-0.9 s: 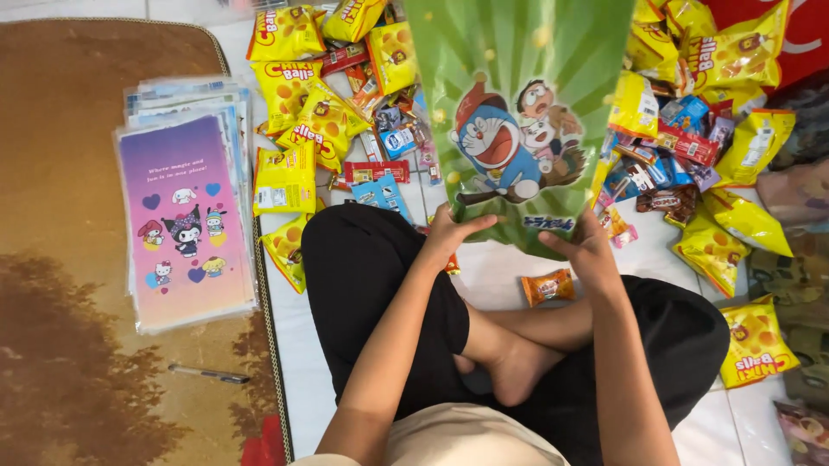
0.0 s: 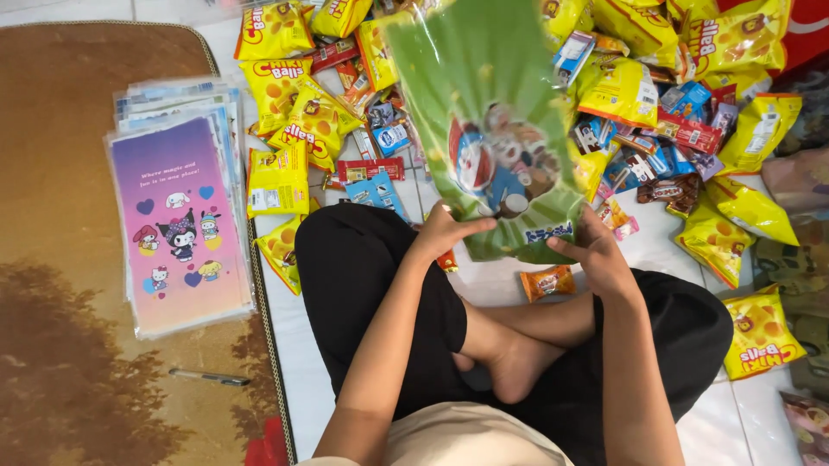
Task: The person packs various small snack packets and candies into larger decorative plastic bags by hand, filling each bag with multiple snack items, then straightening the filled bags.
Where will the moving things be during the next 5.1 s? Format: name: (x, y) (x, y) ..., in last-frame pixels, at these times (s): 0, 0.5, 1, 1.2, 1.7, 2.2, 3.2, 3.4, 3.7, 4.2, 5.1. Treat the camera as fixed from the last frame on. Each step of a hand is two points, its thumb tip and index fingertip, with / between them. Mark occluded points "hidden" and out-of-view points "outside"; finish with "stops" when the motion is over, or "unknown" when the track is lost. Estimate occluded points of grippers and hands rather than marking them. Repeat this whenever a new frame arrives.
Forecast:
green Doraemon plastic bag: (490, 129) (511, 130) (596, 166) (593, 191) (600, 214) (638, 220) (580, 235) (591, 232) (642, 231) (637, 198) (598, 251)
yellow Chiki Balls snack packet: (759, 334) (759, 334) (759, 334) (759, 334) (759, 334) (759, 334) (740, 326) (737, 325) outside (744, 240) (743, 215)
left hand: (492, 227)/(482, 204) (475, 198)/(468, 194) (505, 200)/(500, 193) (525, 183)/(521, 174) (585, 194)/(585, 130) (661, 208)/(660, 206) (527, 245)/(569, 194) (544, 262)/(586, 174) (560, 252)/(635, 177) (542, 237)/(635, 181) (563, 223)/(630, 170)
right hand: (543, 242)/(550, 199) (542, 246)/(548, 206) (567, 228)/(573, 216) (622, 203)/(633, 191) (607, 221)/(639, 198) (611, 235)/(635, 197) (725, 334)/(771, 369) (737, 334)/(739, 342) outside outside (824, 219)/(810, 210)

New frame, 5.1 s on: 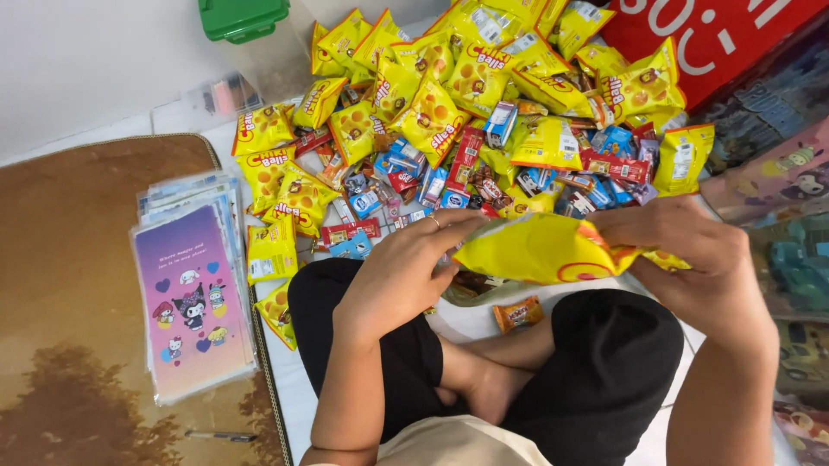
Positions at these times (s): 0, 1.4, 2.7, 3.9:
green Doraemon plastic bag: (477, 285) (511, 253) (545, 225) outside
left hand: (450, 266)/(489, 222) (461, 266)/(454, 242) (444, 252)/(443, 230) (392, 255)/(387, 247)
right hand: (617, 245)/(604, 240) (545, 272)/(545, 283) (544, 261)/(560, 249) outside

